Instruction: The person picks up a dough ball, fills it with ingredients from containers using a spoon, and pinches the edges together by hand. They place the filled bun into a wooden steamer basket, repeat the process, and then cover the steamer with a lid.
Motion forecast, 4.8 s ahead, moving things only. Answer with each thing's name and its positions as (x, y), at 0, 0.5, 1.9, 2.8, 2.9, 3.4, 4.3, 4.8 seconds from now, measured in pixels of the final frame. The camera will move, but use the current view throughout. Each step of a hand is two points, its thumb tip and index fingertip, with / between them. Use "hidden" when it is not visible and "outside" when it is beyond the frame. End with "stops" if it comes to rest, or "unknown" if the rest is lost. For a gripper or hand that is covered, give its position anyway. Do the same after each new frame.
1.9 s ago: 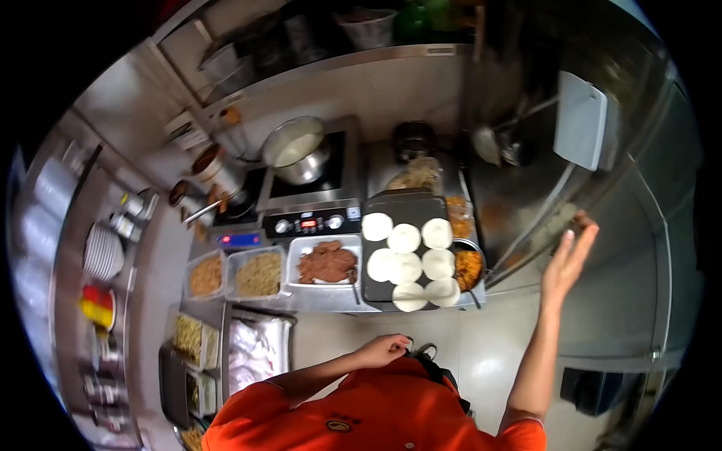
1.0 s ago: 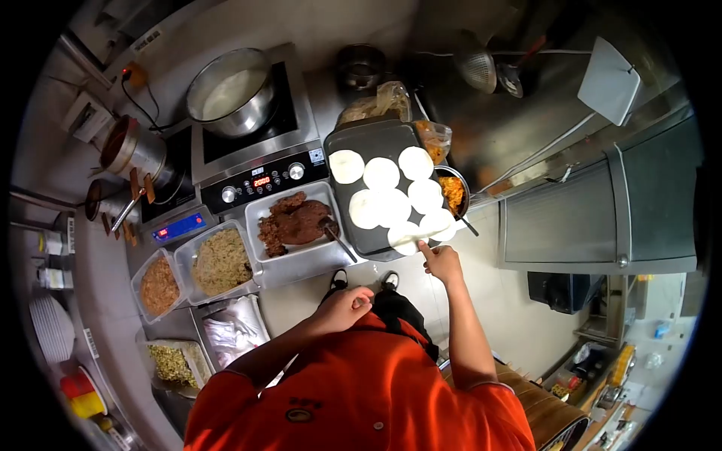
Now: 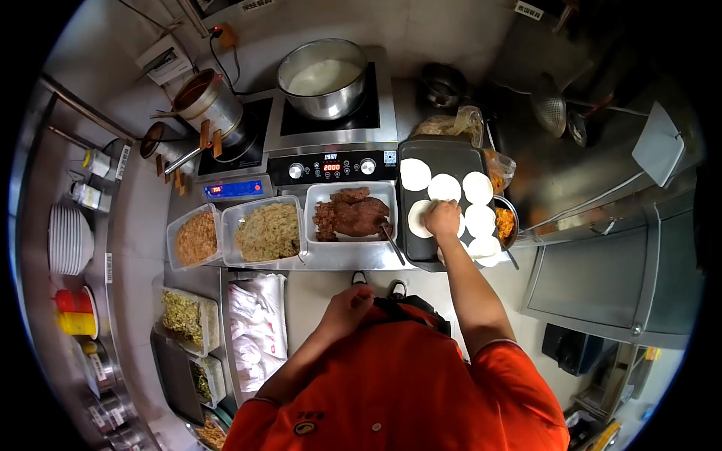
white dough wrapper (bun): (422, 219) (416, 231) hidden (419, 225) (420, 224) (355, 260) (234, 378) (196, 351)
left hand: (372, 298)/(371, 288) (318, 324)/(316, 317) outside (240, 336)/(245, 335) (246, 334)/(252, 333) (291, 311)/(297, 303) (205, 379)/(202, 362) (174, 347)/(174, 337)
right hand: (425, 214)/(440, 205) (414, 230)/(412, 216) (418, 210)/(416, 197) (422, 225)/(426, 217) (423, 224)/(428, 216) (351, 262)/(349, 253) (220, 355)/(213, 349) (211, 294)/(213, 288)

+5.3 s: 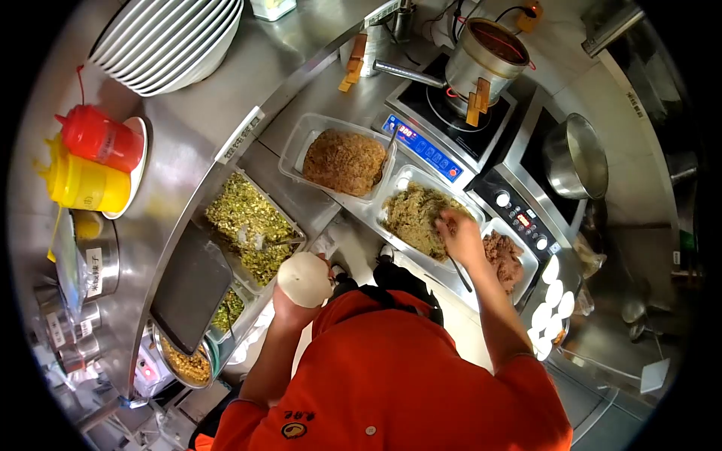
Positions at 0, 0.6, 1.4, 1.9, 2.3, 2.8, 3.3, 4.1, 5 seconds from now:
white dough wrapper (bun): (305, 280) (307, 298) (278, 263) (279, 292) (264, 319) (255, 315) (240, 296) (239, 254) (227, 265)
metal spoon with round bowl: (269, 240) (269, 240) (269, 240) (269, 240) (263, 242) (268, 243) (273, 244) (243, 237) (239, 266)
thin-handled metal spoon: (390, 143) (387, 147) (382, 154) (360, 188) (355, 200) stops
left hand: (299, 267)/(316, 256) (289, 284)/(313, 272) (265, 246)/(288, 241) (265, 278)/(282, 272) (251, 304)/(265, 293) (240, 307)/(249, 295) (225, 289)/(229, 276) (218, 255)/(219, 238) (205, 259)/(207, 243)
right hand: (440, 220)/(445, 210) (383, 146)/(383, 144) (399, 160)/(398, 160) (356, 200)/(357, 195) (280, 242)/(284, 241) (268, 258)/(272, 259) (274, 240)/(281, 247) (250, 239)/(245, 234) (247, 256)/(248, 268)

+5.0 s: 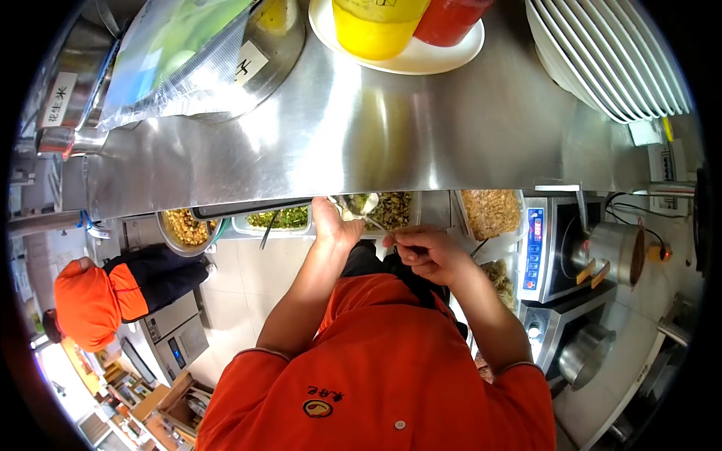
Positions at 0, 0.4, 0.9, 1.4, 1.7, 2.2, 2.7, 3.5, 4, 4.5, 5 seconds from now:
white dough wrapper (bun): (355, 205) (355, 204) (353, 205) (355, 205) (335, 208) (316, 222) (346, 206) (345, 213) (329, 210) (351, 231) (360, 248)
metal spoon with round bowl: (370, 220) (378, 217) (377, 223) (376, 223) (376, 220) (377, 217) (377, 219) (360, 239) (386, 221) (377, 214) (377, 214)
left hand: (336, 176)/(354, 164) (334, 176)/(355, 166) (331, 175)/(351, 163) (335, 176)/(354, 167) (313, 186)/(331, 177) (301, 206)/(317, 199) (330, 189)/(348, 178) (331, 185)/(348, 184) (312, 192)/(331, 183) (330, 210)/(354, 201) (344, 220)/(363, 216)
right hand: (399, 230)/(388, 239) (399, 225)/(390, 235) (396, 225)/(387, 234) (398, 227)/(388, 236) (405, 200)/(403, 205) (381, 221)/(388, 230) (400, 232)/(396, 221) (387, 249)/(378, 259) (403, 216)/(394, 221) (377, 229)/(380, 226) (383, 239)/(385, 235)

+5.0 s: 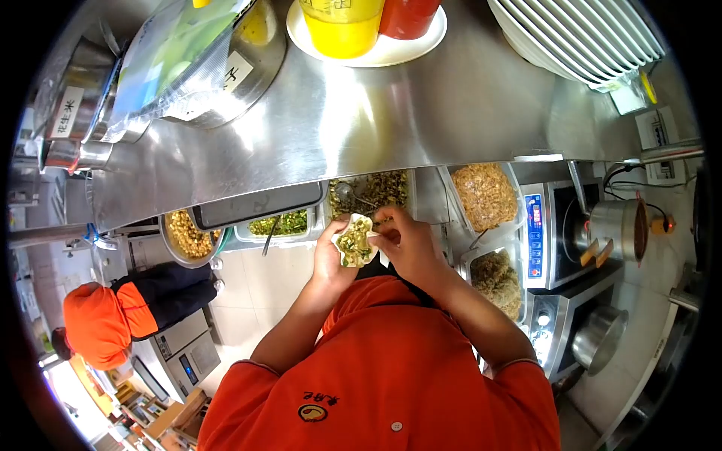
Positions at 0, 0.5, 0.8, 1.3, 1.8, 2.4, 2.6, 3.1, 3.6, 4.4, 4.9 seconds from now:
white dough wrapper (bun): (355, 241) (359, 249) (359, 250) (354, 249) (353, 253) (349, 251) (351, 245) (356, 241) (360, 240) (355, 263) (353, 259)
left hand: (339, 216)/(357, 212) (351, 219)/(365, 223) (352, 223)/(369, 225) (351, 223)/(367, 228) (349, 221)/(363, 229) (344, 216)/(360, 225) (347, 233)/(358, 223) (355, 234)/(364, 219) (346, 234)/(360, 220) (339, 221)/(364, 236) (329, 218)/(357, 231)
right hand: (376, 229)/(379, 227) (378, 238)/(381, 229) (382, 239)/(386, 235) (377, 246)/(377, 239) (372, 252)/(370, 244) (362, 249)/(364, 246) (367, 244)/(369, 242) (375, 241)/(378, 237) (377, 245)/(380, 241) (373, 259)/(371, 250) (374, 255)/(371, 246)

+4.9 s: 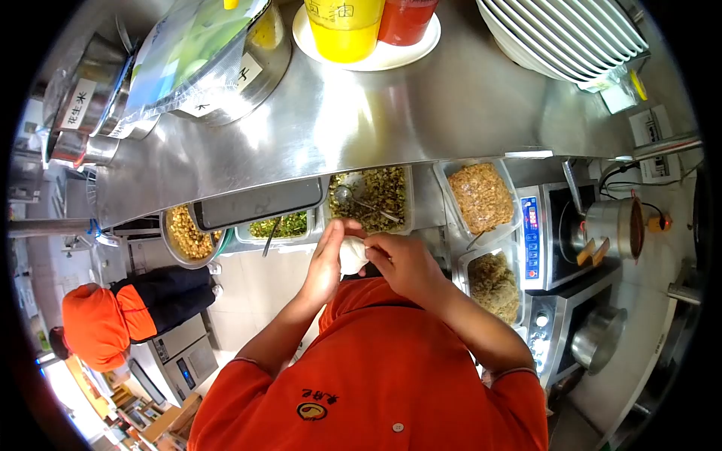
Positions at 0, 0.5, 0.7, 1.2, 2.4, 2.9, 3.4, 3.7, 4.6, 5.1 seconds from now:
white dough wrapper (bun): (352, 255) (354, 259) (353, 261) (371, 270) (423, 428) outside outside outside outside outside
left hand: (329, 215)/(356, 228) (342, 216)/(366, 242) (343, 219)/(364, 238) (371, 231)/(385, 252) (462, 442)/outside (368, 416)/(380, 425) outside outside outside outside
right hand: (372, 250)/(370, 242) (370, 255)/(372, 250) (368, 257)/(368, 253) (391, 282)/(389, 272) (412, 450)/outside outside outside outside unknown

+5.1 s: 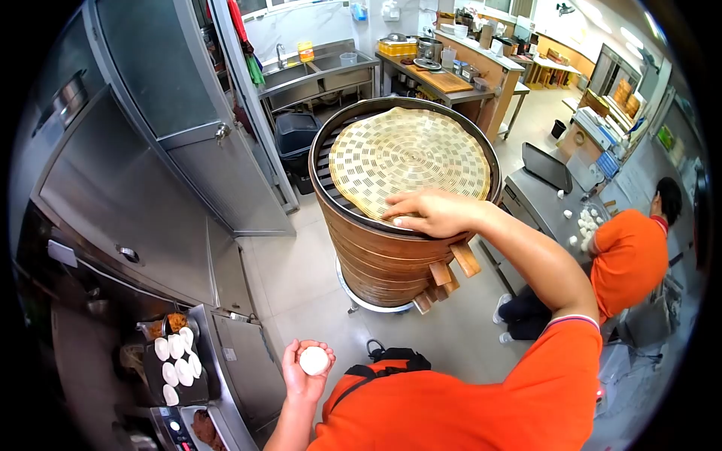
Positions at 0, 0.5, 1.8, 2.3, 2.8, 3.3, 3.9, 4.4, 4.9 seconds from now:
white dough wrapper (bun): (314, 361) (320, 361) (306, 361) (306, 343) (318, 332) (355, 190) (324, 220) hidden hidden
round yellow steamer liner: (408, 163) (399, 169) (403, 171) (394, 167) (394, 167) (394, 167) (394, 167) (394, 167) hidden
left hand: (293, 338)/(312, 343) (300, 338)/(320, 344) (285, 340)/(302, 342) (275, 324)/(297, 323) (264, 301)/(310, 276) (279, 312)/(314, 305) (250, 386)/(266, 380) outside outside
right hand: (401, 215)/(393, 203) (369, 157)/(372, 134) (418, 153)/(424, 131) (367, 176)/(368, 146) (314, 346)/(290, 321) (355, 203)/(345, 169) (336, 194)/(304, 167) (211, 398)/(214, 390) (198, 353)/(202, 352)

